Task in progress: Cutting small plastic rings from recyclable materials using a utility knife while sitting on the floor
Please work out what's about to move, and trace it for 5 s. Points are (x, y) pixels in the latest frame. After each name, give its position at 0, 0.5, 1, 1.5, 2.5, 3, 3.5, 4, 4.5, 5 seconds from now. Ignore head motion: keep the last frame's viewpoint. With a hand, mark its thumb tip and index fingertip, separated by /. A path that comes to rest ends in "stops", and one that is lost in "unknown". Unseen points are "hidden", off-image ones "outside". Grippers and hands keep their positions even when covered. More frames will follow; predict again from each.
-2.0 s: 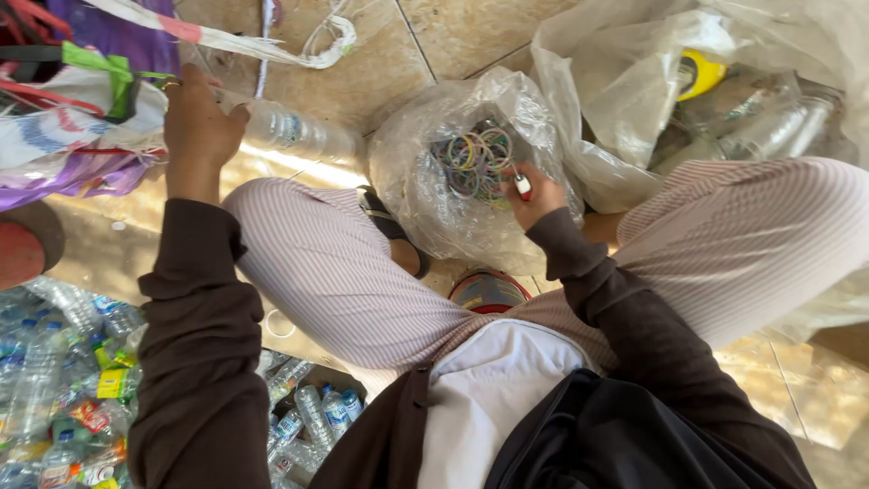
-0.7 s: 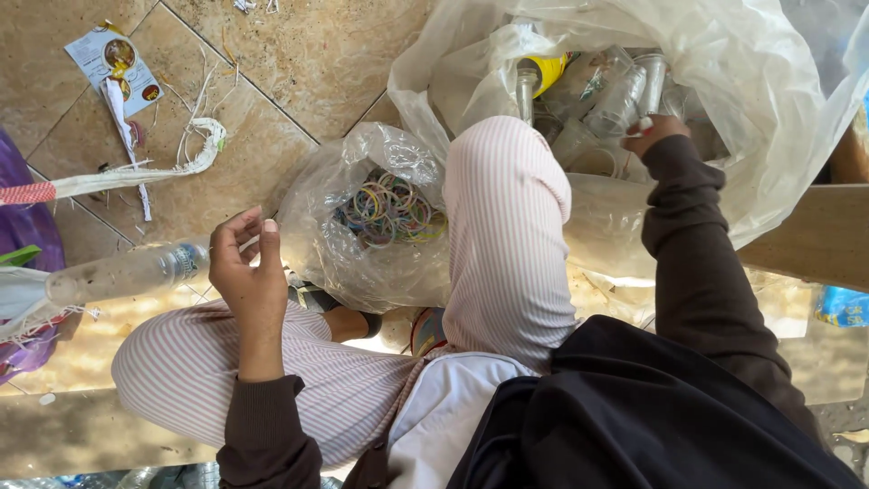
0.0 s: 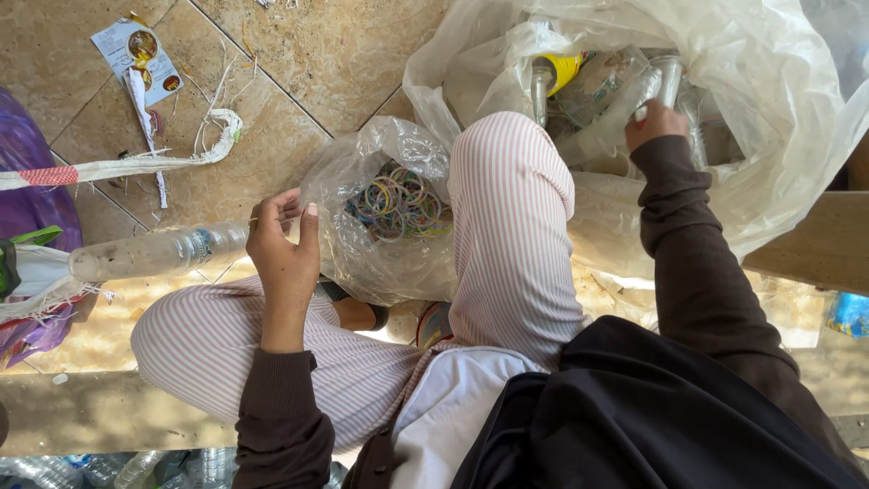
red and black utility knife: (641, 115) (681, 155) (425, 238) (459, 247) (421, 232) (422, 236) (417, 242) (419, 245) (416, 242) (416, 234)
clear plastic cup with green rim: (618, 129) (521, 171) (384, 231) (368, 230) (379, 236) (371, 234) (360, 227) (356, 224) (362, 225) (374, 228)
left hand: (309, 207)/(296, 195) (324, 216)/(313, 208) (402, 248)/(378, 220) (377, 235)/(366, 243) (370, 230)/(372, 232) (381, 233)/(376, 239) (380, 234)/(378, 239) (379, 238)/(380, 241) (381, 240)/(388, 246) (393, 245)/(392, 242)
right hand: (637, 120)/(647, 110) (653, 92)/(631, 97) (415, 244)/(405, 234) (435, 229)/(440, 208) (417, 227)/(415, 230) (413, 239)/(415, 234) (413, 246)/(421, 236) (411, 246)/(423, 235) (409, 242)/(422, 233) (407, 234)/(419, 221)

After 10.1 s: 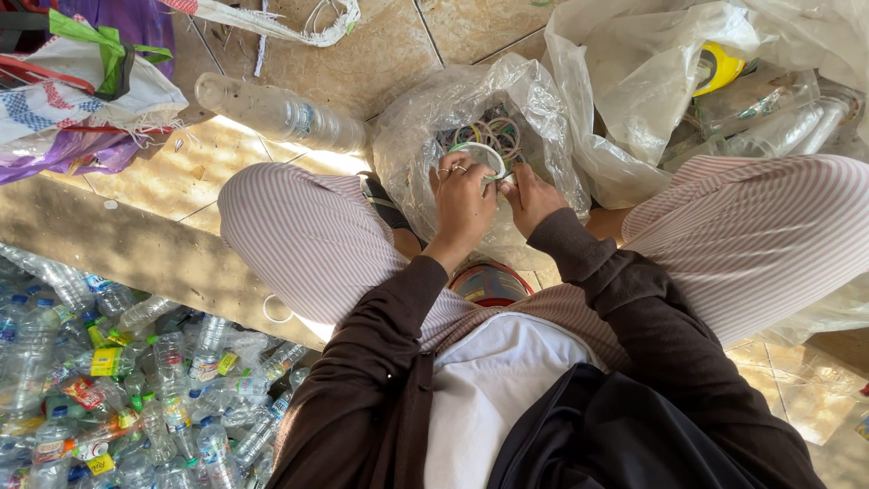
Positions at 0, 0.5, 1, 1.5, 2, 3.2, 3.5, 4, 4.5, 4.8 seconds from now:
left hand: (490, 186)/(491, 180) (497, 182)/(493, 187) (475, 174)/(480, 175) (484, 184)/(485, 183) (490, 171)/(471, 151) (479, 182)/(483, 178) (486, 178)/(487, 185) (479, 184)/(484, 175) (476, 182)/(480, 177) (479, 183)/(483, 184)

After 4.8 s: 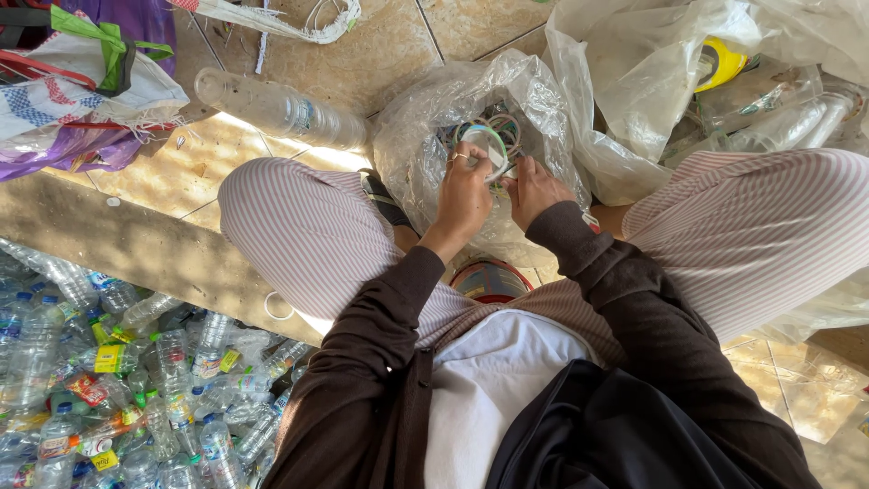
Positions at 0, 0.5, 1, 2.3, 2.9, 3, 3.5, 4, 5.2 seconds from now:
red and black utility knife: (511, 178) (507, 179) (512, 176) (504, 180) (527, 158) (525, 162) (537, 170) (555, 175) (530, 173)
clear plastic cup with green rim: (481, 151) (478, 154) (479, 149) (472, 157) (493, 162) (487, 157) (491, 150) (503, 154) (484, 150)
left hand: (483, 179)/(487, 180) (484, 180)/(489, 175) (487, 174)/(488, 178) (475, 169)/(482, 174) (500, 175)/(507, 178) (496, 174)/(504, 175) (496, 172)/(500, 178) (506, 176)/(508, 181) (496, 169)/(492, 166)
right hand: (506, 181)/(521, 169) (503, 181)/(515, 167) (507, 177)/(517, 170) (499, 179)/(501, 158) (520, 162)/(521, 136) (519, 163)/(517, 137) (511, 177)/(519, 179) (535, 152)/(539, 150) (523, 170)/(529, 168)

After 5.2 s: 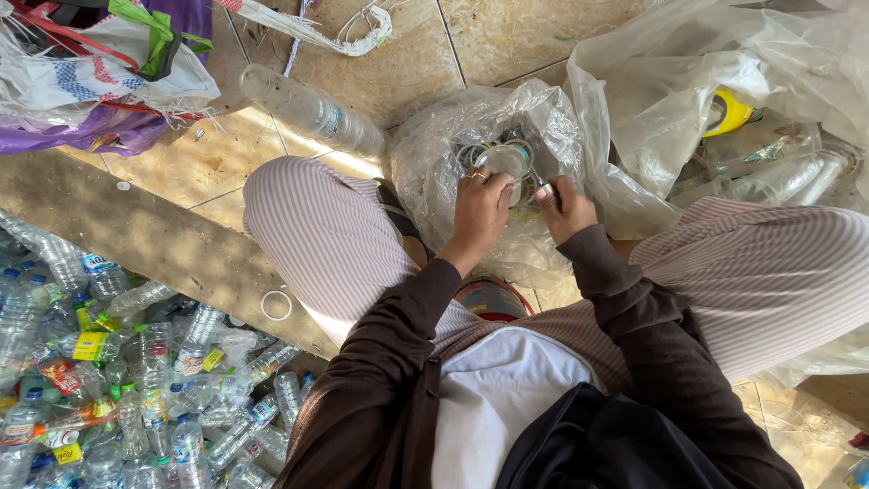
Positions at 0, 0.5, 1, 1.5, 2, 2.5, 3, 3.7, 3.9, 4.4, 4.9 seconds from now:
red and black utility knife: (546, 194) (533, 206) (530, 206) (524, 203) (519, 198) (519, 195) (523, 199) (518, 197) (521, 198) (529, 201) (536, 202)
clear plastic cup with green rim: (505, 167) (493, 173) (491, 177) (491, 179) (490, 181) (491, 177) (493, 172) (488, 182) stops
left hand: (515, 186)/(512, 183) (504, 188)/(507, 188) (505, 191)/(509, 194) (507, 190)/(505, 203) (509, 192)/(507, 204) (509, 191)/(504, 190) (500, 185)/(503, 196) (508, 196)/(506, 196) (509, 196)/(510, 201) (502, 194)/(503, 202) (506, 202)/(504, 203)
right hand: (539, 191)/(544, 190) (525, 205)/(531, 202) (524, 204)/(531, 201) (521, 205)/(531, 203) (517, 197)/(528, 199) (516, 193)/(524, 192) (520, 199)/(536, 203) (517, 197)/(530, 195) (521, 196)/(532, 196) (527, 202)/(539, 200) (530, 199)/(543, 208)

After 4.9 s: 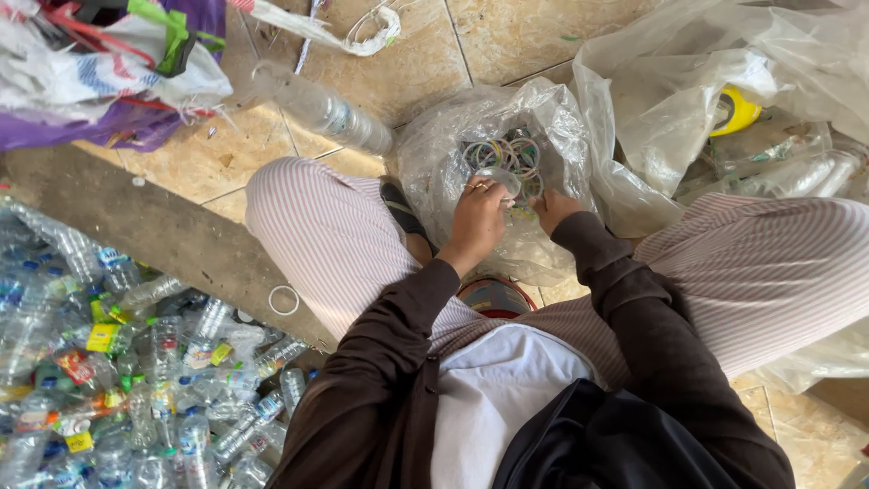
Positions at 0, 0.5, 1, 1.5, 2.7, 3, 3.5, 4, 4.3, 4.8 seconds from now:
red and black utility knife: (539, 204) (555, 238) (553, 222) (558, 221) (652, 73) outside (789, 43) (820, 133) (834, 176) (855, 236)
clear plastic cup with green rim: (496, 187) (526, 201) (478, 159) (232, 67) (272, 105) stops
large translucent plastic bag: (733, 125) (733, 125) (733, 125) (733, 125) (760, 133) (744, 141) (748, 164) stops
left hand: (509, 202)/(507, 203) (507, 184)/(504, 167) (499, 178)/(474, 143) (252, 54)/(215, 40) (638, 262)/(638, 243) (749, 346)/(754, 337) (646, 416)/(672, 369) (504, 255)/(501, 241) (508, 253)/(507, 240) (501, 249)/(501, 238)
right hand: (533, 201)/(546, 210) (525, 182)/(529, 171) (563, 150)/(531, 154) (550, 164)/(540, 164) outside/(671, 13) outside outside (823, 175)/(825, 173) (778, 217)/(790, 221) (834, 214)/(842, 223)

